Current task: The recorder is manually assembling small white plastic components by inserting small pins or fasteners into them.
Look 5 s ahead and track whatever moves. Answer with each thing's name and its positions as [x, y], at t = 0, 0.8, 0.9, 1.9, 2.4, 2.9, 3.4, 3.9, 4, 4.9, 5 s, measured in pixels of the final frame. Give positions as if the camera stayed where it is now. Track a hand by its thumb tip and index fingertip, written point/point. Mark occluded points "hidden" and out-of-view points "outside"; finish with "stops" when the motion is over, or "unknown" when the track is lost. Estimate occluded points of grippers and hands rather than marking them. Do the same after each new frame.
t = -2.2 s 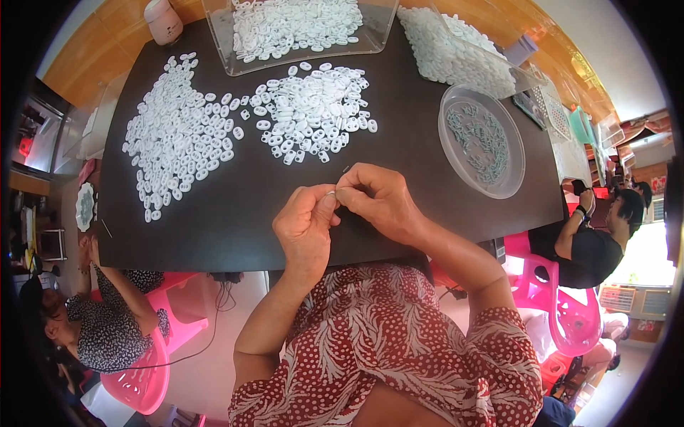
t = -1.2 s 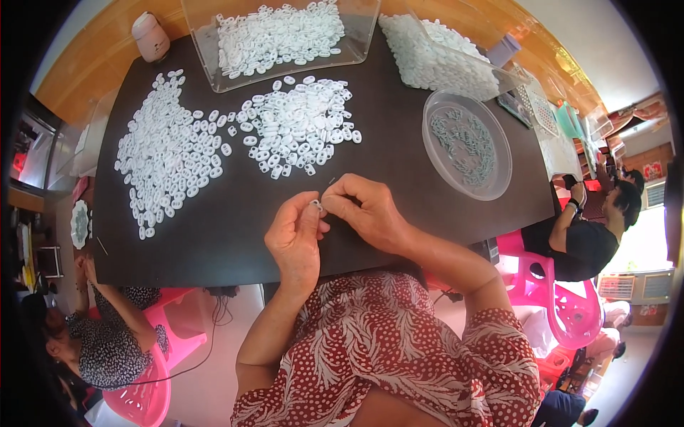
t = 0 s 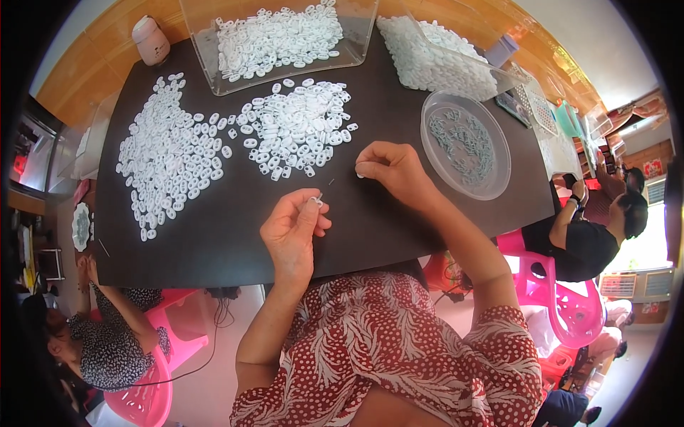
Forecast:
white oval plastic shell: [360, 174] [367, 164] [369, 164] [331, 190] [327, 193] [323, 199] stops
right hand: [362, 172]/[363, 165] [380, 164]/[369, 158] [379, 164]/[371, 159] [339, 190]/[335, 185] [337, 193]/[332, 187] [334, 196]/[330, 193] [335, 200]/[330, 197] [329, 210]/[324, 198] [327, 213]/[323, 197] [332, 211]/[328, 191] [332, 212]/[328, 192]

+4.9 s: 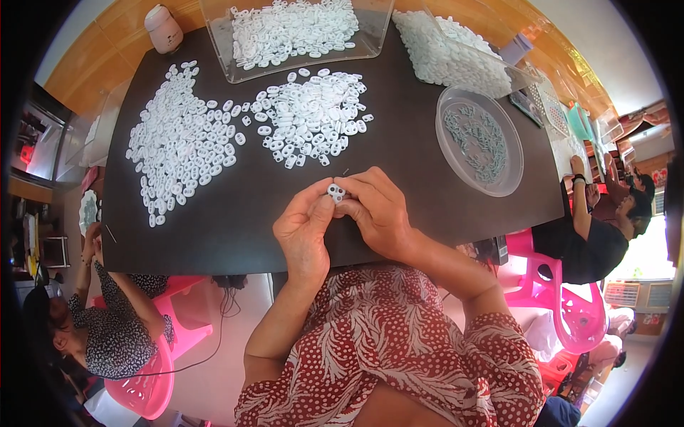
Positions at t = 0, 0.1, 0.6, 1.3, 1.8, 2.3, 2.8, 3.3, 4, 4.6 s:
white plastic inner piece: [337, 199] [337, 199] [338, 205] [336, 210] [337, 213] [338, 216] [339, 222] [338, 222] [339, 224] [337, 219]
white oval plastic shell: [336, 191] [336, 191] [337, 198] [336, 201] [338, 206] [339, 210] stops
left hand: [328, 198]/[328, 182] [329, 198]/[330, 182] [328, 206]/[327, 193] [328, 210]/[325, 189] [327, 215]/[327, 194] [328, 222]/[326, 200] [328, 228]/[324, 206] stops
right hand: [346, 201]/[342, 180] [345, 202]/[342, 181] [345, 206]/[345, 186] [342, 215]/[344, 190] [338, 217]/[342, 196] [340, 217]/[346, 199] [338, 225]/[344, 204] [337, 223]/[345, 206] [336, 228]/[343, 205] [334, 219]/[342, 207]

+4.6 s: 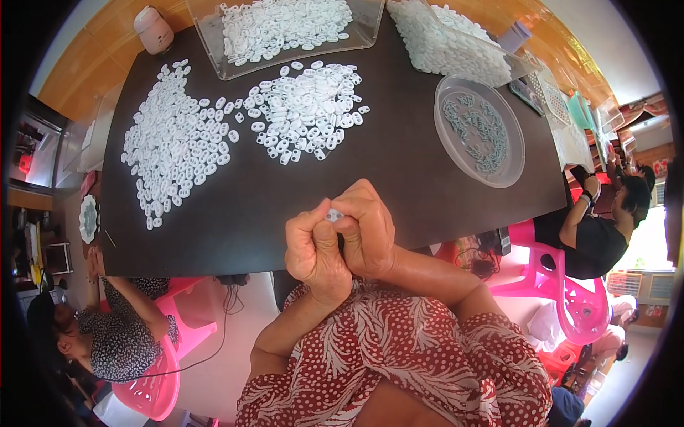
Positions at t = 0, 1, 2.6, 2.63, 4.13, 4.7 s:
small metal spring pin: hidden hidden [376, 169] [377, 167] [362, 179] [353, 190]
white plastic inner piece: [363, 109] [363, 109] [371, 109] [369, 109] [344, 179] [341, 189]
left hand: [326, 226]/[324, 205] [319, 173]/[317, 160] [356, 128]/[360, 124] [358, 120]/[364, 117] [338, 175]/[340, 175] [336, 189]/[337, 181]
right hand: [330, 217]/[338, 205] [481, 12]/[485, 4] [381, 171]/[385, 166] [383, 171]/[387, 166] [372, 184]/[372, 182] [364, 192]/[364, 190]

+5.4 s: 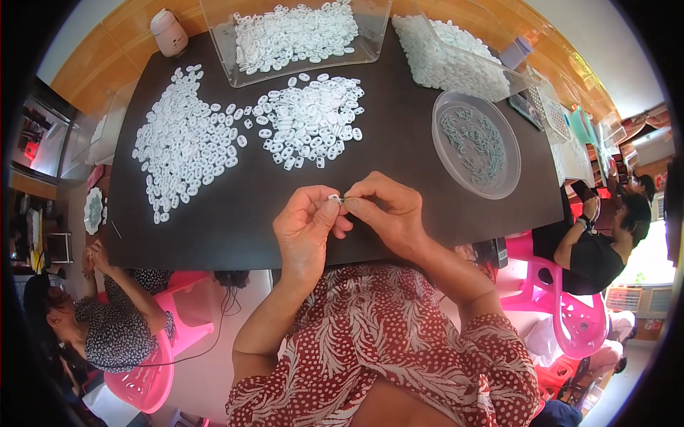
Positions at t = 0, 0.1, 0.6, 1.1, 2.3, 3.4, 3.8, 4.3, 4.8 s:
white oval plastic shell: [331, 154] [331, 154] [331, 154] [331, 154] [333, 165] [341, 181] [338, 190] [331, 193] [332, 196]
right hand: [352, 203]/[350, 200] [351, 204]/[349, 201] [347, 207]/[347, 205] [347, 205]/[350, 209] [349, 164]/[338, 160] [348, 180]/[344, 174] [345, 183]/[342, 181] [339, 190]/[335, 186] [345, 195]/[338, 191]

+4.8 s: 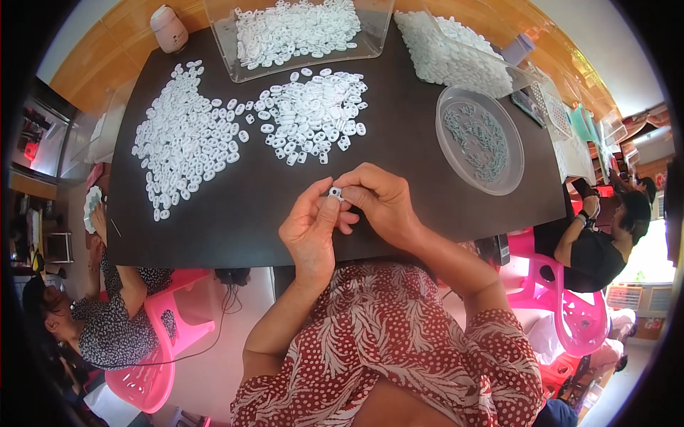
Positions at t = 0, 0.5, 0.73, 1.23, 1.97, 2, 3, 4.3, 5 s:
white plastic inner piece: [335, 199] [340, 200] [339, 201] [337, 205] [332, 211] [331, 211] [331, 215] hidden hidden
white oval plastic shell: [336, 192] [339, 194] [338, 195] [338, 197] [331, 205] [330, 206] [332, 211] hidden hidden
left hand: [334, 198]/[331, 179] [328, 195]/[330, 184] [326, 196]/[328, 184] [328, 202]/[329, 184] [323, 213]/[325, 198] [321, 213]/[323, 197] [321, 217]/[324, 204] [320, 162]/[315, 158] [345, 188]/[343, 185]
right hand: [349, 191]/[342, 186] [347, 206]/[342, 187] [347, 205]/[344, 187] [344, 209]/[346, 189] [336, 214]/[340, 195] [335, 216]/[339, 196] [332, 216]/[338, 203] [485, 86]/[484, 84] [461, 138]/[461, 135]

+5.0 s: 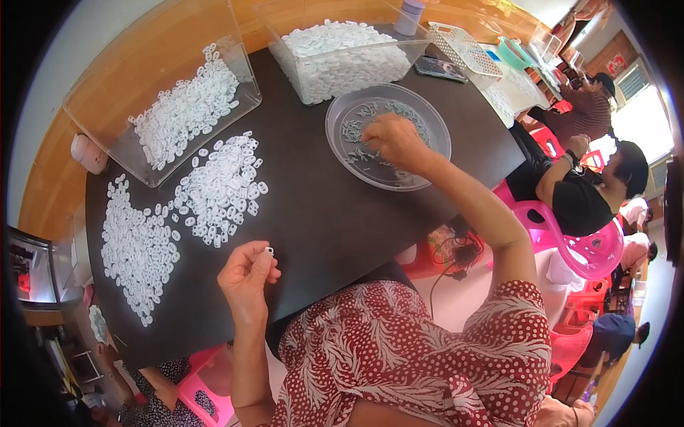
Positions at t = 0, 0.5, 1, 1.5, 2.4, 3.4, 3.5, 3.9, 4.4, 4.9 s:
white plastic inner piece: [268, 251] [282, 261] [282, 263] [281, 264] [278, 258] [254, 243] [251, 242] [243, 236] [245, 248] [246, 250]
small tangle of metal spring pins: hidden hidden hidden hidden [329, 183] [259, 235] [257, 230] [255, 219] stops
left hand: [266, 251]/[265, 247] [278, 259]/[280, 257] unknown
right hand: [371, 142]/[370, 139] [377, 154]/[376, 153] [376, 153]/[378, 152] [378, 156]/[377, 157] [337, 186]/[333, 176] [264, 234]/[256, 221] [263, 226]/[255, 215] [267, 210]/[258, 206] [267, 212]/[256, 214] [262, 215]/[263, 215]

